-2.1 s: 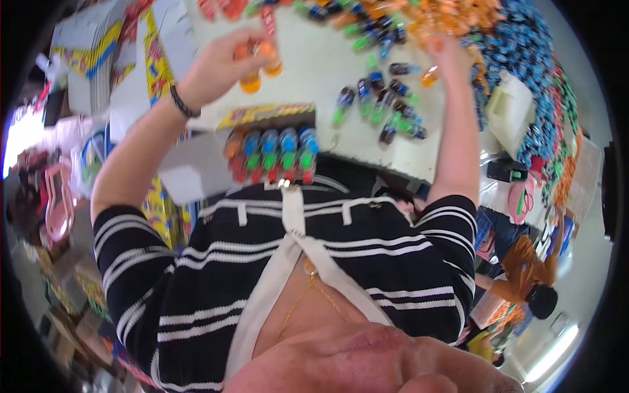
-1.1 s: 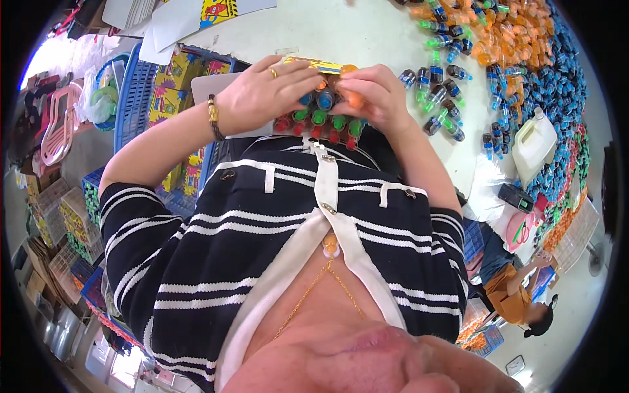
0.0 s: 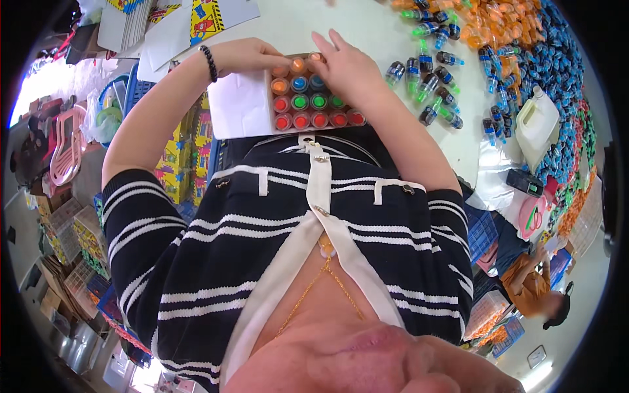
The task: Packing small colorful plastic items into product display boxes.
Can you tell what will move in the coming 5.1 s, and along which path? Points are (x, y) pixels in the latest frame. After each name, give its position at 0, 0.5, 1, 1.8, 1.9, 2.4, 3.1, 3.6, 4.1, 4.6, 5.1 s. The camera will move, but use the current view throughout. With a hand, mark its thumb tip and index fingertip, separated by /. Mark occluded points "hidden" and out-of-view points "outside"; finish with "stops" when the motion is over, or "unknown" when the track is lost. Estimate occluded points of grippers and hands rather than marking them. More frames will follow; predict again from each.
yellow display box: (314, 93) (329, 78) (336, 73) (334, 68) stops
clear plastic bag: hidden hidden (495, 180) (523, 115) (488, 82) outside (299, 3) outside outside outside (333, 20)
bunch of orange mini bottles: (290, 68) (300, 51) hidden hidden hidden hidden hidden hidden hidden hidden hidden
bunch of orange mini bottles: (319, 63) (348, 49) (372, 51) stops
left hand: (285, 72)/(284, 69) (287, 45)/(284, 32) (315, 81)/(333, 40) (338, 53)/(351, 39) (347, 51)/(361, 44) (294, 4)/(294, 2) outside outside (303, 8)/outside outside (279, 46)/(285, 45)
right hand: (321, 62)/(329, 38) (375, 46)/(380, 35) (493, 152)/(494, 157) (529, 115)/(526, 112) (453, 51)/(456, 47) (339, 24)/(347, 13) (328, 21)/(332, 8) outside (335, 5)/outside outside (382, 54)/(380, 46)

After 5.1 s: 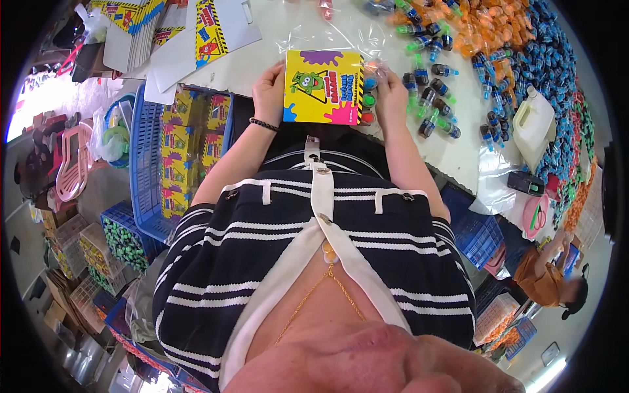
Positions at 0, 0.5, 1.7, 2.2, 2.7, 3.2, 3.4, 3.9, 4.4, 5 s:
yellow display box: (328, 87) (332, 111) (331, 119) (325, 110) (289, 106) (180, 153) (192, 144) (208, 117) hidden hidden
clear plastic bag: (329, 41) (330, 54) (332, 91) (324, 91) (283, 91) (187, 139) (196, 135) (206, 115) hidden hidden
yellow and white folding display box: (204, 37) (204, 37) (204, 37) (204, 37) (204, 37) (204, 37) (204, 37) (204, 37) (181, 53) (279, 18)
bunch of orange mini bottles: (371, 67) hidden (376, 98) (364, 82) (311, 61) hidden hidden hidden hidden hidden
left hand: (280, 69)/(285, 68) (283, 86)/(281, 86) (281, 148)/(287, 138) (287, 96)/(281, 90) (255, 102)/(267, 99) (172, 173)/(185, 160) (180, 158)/(194, 148) (216, 113)/(225, 109) (195, 58)/(184, 56) (284, 48)/(269, 44)
right hand: (378, 72)/(375, 64) (377, 94)/(378, 88) (376, 151)/(380, 145) (366, 139)/(368, 121) (348, 114)/(338, 98) (313, 109)/(299, 88) (312, 106)/(299, 87) (312, 118)/(298, 105) (317, 116)/(302, 105) (342, 62)/(354, 36)

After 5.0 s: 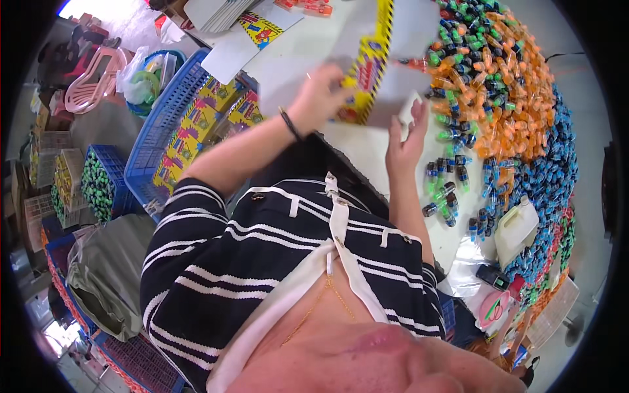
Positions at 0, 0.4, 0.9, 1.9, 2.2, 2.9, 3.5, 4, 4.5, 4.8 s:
yellow and white folding display box: (371, 69) (374, 120) (369, 145) (354, 148) (350, 154) (371, 165) (370, 167) (366, 165) (382, 158) (382, 158)
left hand: (351, 91)/(342, 81) (351, 71)/(344, 59) (337, 98)/(351, 101) (341, 134)/(336, 106) (340, 133)/(344, 105) (381, 142)/(398, 110) (358, 127)/(358, 118) (276, 4)/outside (336, 5)/outside (378, 38)/(374, 26)
right hand: (389, 124)/(407, 108) (391, 146)/(398, 136) (359, 155)/(356, 152) (384, 154)/(400, 126) (373, 164)/(379, 133) (379, 160)/(416, 125) (358, 170)/(357, 146) (373, 161)/(371, 137) (373, 40)/(380, 18) (374, 63)/(382, 39)

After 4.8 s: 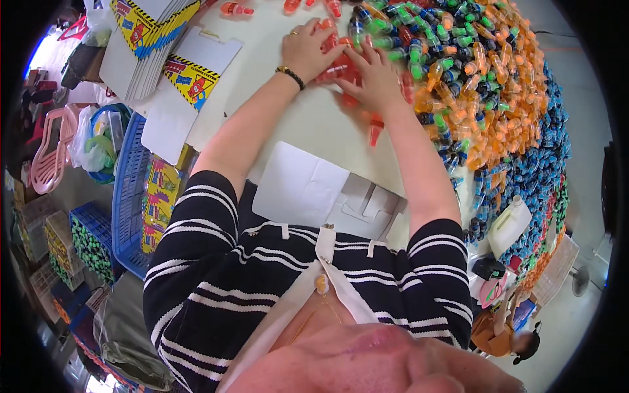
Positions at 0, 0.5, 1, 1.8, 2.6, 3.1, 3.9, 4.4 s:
bunch of red mini bottles: hidden hidden hidden (337, 87) (335, 69) (373, 222) (318, 244) (307, 232)
bunch of red mini bottles: hidden hidden hidden (383, 94) (372, 110) (395, 164) (352, 240) (344, 234)
left hand: (341, 47)/(334, 30) (263, 27)/(266, 12) (295, 40)/(312, 24) (318, 101)/(340, 88) (338, 69)/(340, 60) (371, 219)/(380, 208) (335, 233)/(338, 219) (326, 223)/(336, 209)
right hand: (340, 82)/(347, 48) (366, 112)/(379, 80) (373, 118)/(384, 93) (369, 100)/(387, 79) (368, 120)/(365, 107) (406, 165)/(401, 151) (346, 244)/(349, 225) (338, 243)/(338, 224)

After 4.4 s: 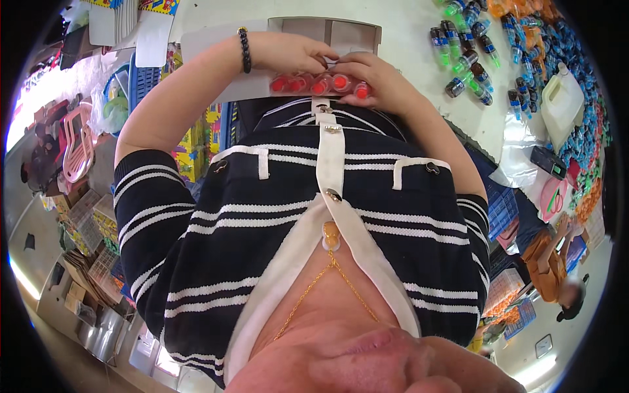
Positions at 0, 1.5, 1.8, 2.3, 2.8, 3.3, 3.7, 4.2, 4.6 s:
bunch of red mini bottles: (298, 84) (322, 85) stops
bunch of red mini bottles: (351, 86) (372, 96) stops
pair of red and green-capped mini bottles: hidden hidden outside outside (348, 22) (320, 82) (316, 80) (306, 71) (304, 71)
bunch of green-capped mini bottles: hidden hidden outside outside (448, 51) (447, 31) (402, 27) (389, 54) (355, 77)
left hand: (320, 70)/(334, 61) outside outside outside (353, 29)/(361, 23) (314, 89)/(332, 73) (323, 83)/(329, 65) (326, 49)/(336, 36) (326, 76)/(331, 69)
right hand: (346, 98)/(337, 72) outside outside outside (439, 59)/(424, 44) (433, 25)/(436, 19) (396, 33)/(411, 26) (382, 54)/(380, 37) (353, 90)/(345, 67)

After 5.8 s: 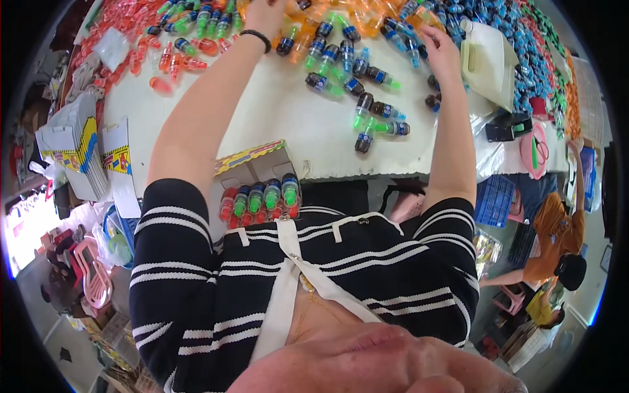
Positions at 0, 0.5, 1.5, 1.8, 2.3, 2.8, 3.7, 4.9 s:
pair of orange and blue-capped mini bottles: hidden (345, 36) (181, 323) (224, 335) (206, 117) (218, 159) (240, 191) (227, 198)
bunch of blue-capped mini bottles: hidden hidden (437, 81) (437, 102) (447, 97) (427, 82) (270, 176) (264, 183)
left hand: outside (336, 52)/(340, 45) (220, 337)/(216, 321) (228, 365)/(250, 327) (202, 111)/(214, 92) (218, 163)/(222, 141) (254, 214)/(251, 173) (263, 76)/(279, 56)
right hand: (420, 35)/(417, 28) (375, 37)/(377, 30) (427, 80)/(441, 77) (438, 109)/(448, 104) (443, 85)/(449, 91) (411, 78)/(419, 69) (276, 191)/(254, 173) (367, 4)/outside

